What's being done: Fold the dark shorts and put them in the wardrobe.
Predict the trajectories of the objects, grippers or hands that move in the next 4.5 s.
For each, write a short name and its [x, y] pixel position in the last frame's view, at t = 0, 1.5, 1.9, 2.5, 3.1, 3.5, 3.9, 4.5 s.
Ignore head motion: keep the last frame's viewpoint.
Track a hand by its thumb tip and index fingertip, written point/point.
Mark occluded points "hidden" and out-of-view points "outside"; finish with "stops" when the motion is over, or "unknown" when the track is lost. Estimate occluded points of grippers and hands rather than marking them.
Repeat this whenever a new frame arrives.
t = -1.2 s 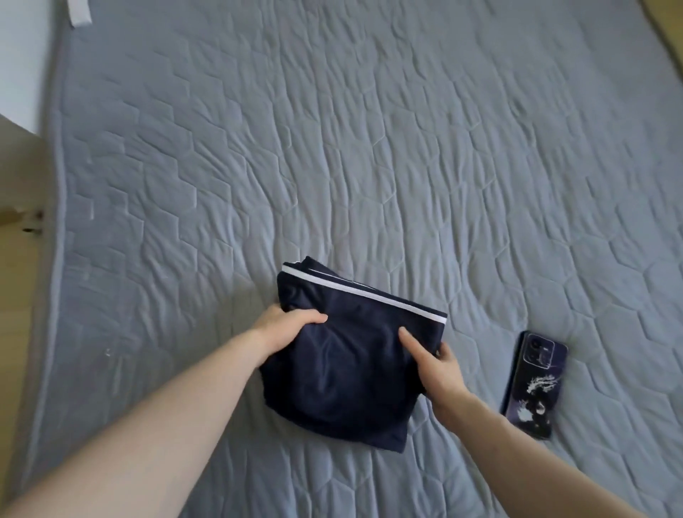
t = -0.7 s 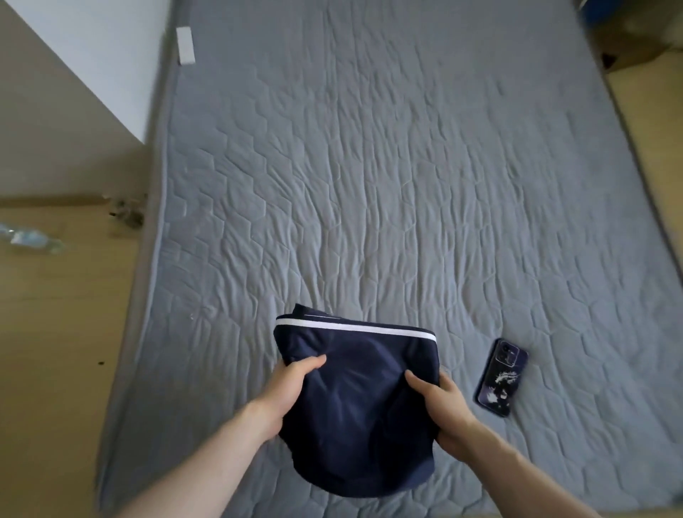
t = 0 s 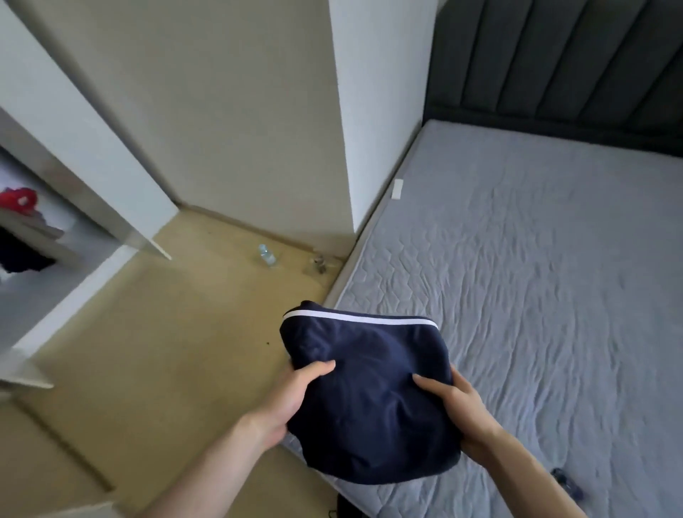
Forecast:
navy shorts with white stripe: [370, 393] outside outside outside outside outside outside outside
left hand: [337, 367]/[338, 357] outside outside outside outside outside outside outside
right hand: [411, 382]/[415, 361] outside outside outside outside outside outside outside

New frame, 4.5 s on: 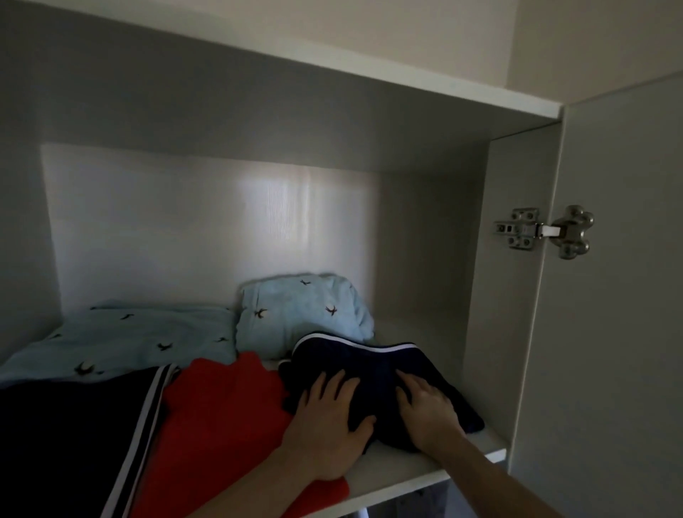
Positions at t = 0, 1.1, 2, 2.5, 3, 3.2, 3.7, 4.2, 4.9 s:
navy shorts with white stripe: [376, 385] [386, 395] [386, 395] [386, 395] hidden hidden hidden hidden hidden
white wardrobe door: [608, 331] [608, 331] [581, 429] [500, 459] [428, 416] [417, 395] [384, 402] [419, 417] [419, 417]
left hand: [369, 416]/[355, 374] outside unknown
right hand: [398, 386]/[398, 367] outside unknown

